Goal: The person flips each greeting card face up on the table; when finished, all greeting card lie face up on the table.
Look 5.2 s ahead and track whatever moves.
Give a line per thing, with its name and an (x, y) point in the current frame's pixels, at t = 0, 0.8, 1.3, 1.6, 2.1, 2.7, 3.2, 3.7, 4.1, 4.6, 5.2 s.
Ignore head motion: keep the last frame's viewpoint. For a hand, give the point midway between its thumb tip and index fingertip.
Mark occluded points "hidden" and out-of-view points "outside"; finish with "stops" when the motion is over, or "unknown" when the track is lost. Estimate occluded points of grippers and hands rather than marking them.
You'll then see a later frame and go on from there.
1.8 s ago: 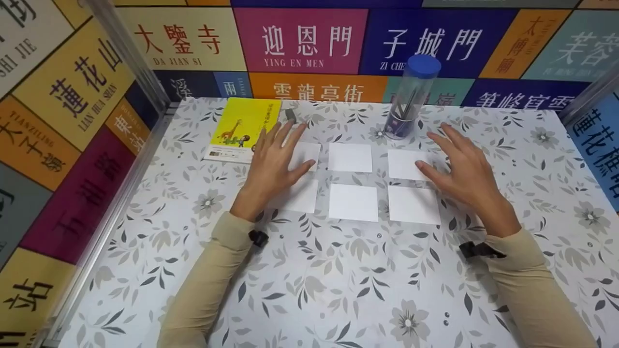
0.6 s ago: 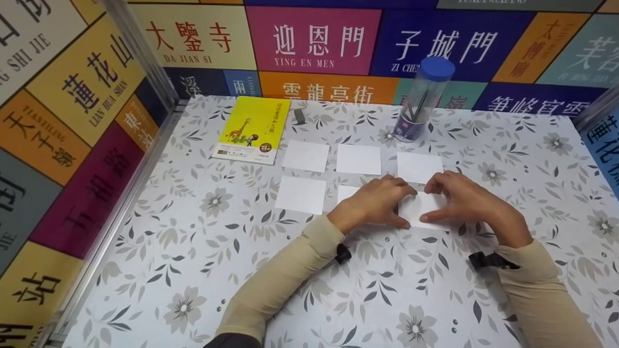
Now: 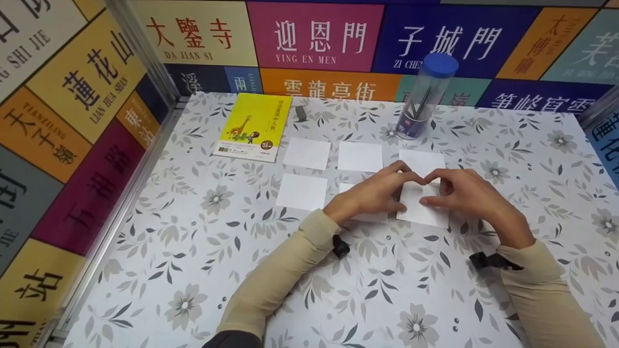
greeting card with plum blossoms: (423, 204) (417, 184) (426, 201) (429, 205) stops
greeting card with red calligraphy 老师您辛苦了: (368, 213) (368, 213) (368, 213) (368, 213) (368, 213) (363, 202) (361, 198) (351, 181) (352, 184) (362, 193) (365, 201)
left hand: (420, 191) (424, 164) (417, 184) (412, 193) (396, 182) (358, 185) (356, 189) (364, 161) (360, 158) (353, 176) (352, 185)
right hand: (427, 188) (434, 170) (435, 180) (439, 192) (441, 192) (375, 195) (373, 191) (368, 166) (362, 175) (376, 180) (382, 190)

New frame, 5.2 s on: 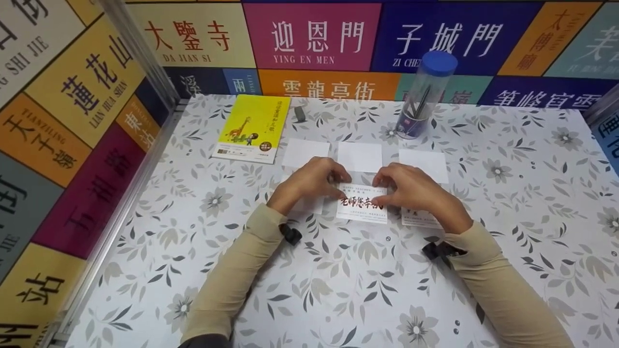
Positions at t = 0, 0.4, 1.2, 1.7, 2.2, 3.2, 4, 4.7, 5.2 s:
greeting card with sunflowers: (306, 203) (306, 203) (300, 190) (300, 190) (293, 175) (297, 198) stops
left hand: (351, 186) (340, 176) (305, 185) (304, 177) (306, 145) (293, 182) (346, 172) (418, 161) (421, 162)
right hand: (381, 190) (371, 188) (319, 188) (317, 176) (311, 157) (322, 186) (416, 153) (436, 162) (435, 163)

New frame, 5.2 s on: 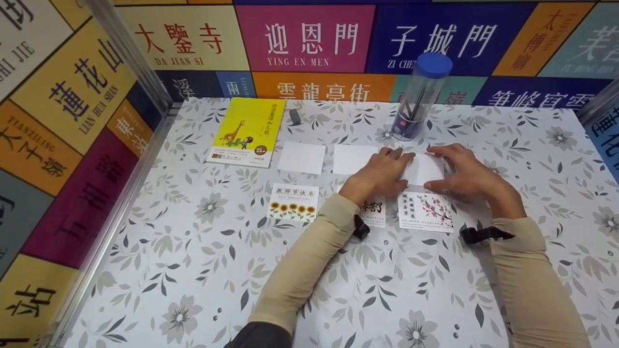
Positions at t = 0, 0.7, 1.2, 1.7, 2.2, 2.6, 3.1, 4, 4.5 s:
greeting card with pink carnations: (423, 168) (423, 160) (423, 149) (422, 157) (419, 169) (421, 168) (429, 166) stops
left hand: (417, 164) (421, 150) (425, 140) (405, 144) (406, 156) (411, 169) (395, 157) (340, 156) (347, 157)
right hand: (431, 164) (434, 147) (443, 133) (436, 136) (434, 160) (435, 157) (433, 157) (384, 155) (381, 161)

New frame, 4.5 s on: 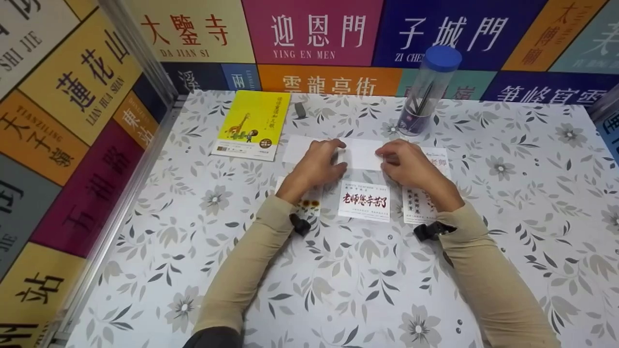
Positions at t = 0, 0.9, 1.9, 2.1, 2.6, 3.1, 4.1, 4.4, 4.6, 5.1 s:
greeting card with red calligraphy 桃李满天下: (363, 154) (373, 147) (365, 160) (366, 159) (368, 159) (373, 158) stops
greeting card with red calligraphy 师恩难忘: (299, 149) (299, 149) (299, 149) (299, 149) (299, 149) (299, 149) (309, 151) (311, 142) (314, 134) (313, 144)
left hand: (352, 151) (377, 146) (359, 156) (360, 163) (360, 162) (339, 146) (305, 145) (305, 130) (317, 132) (313, 138)
right hand: (386, 156) (384, 130) (389, 157) (389, 158) (389, 157) (389, 157) (326, 161) (325, 160) (322, 142) (333, 133)

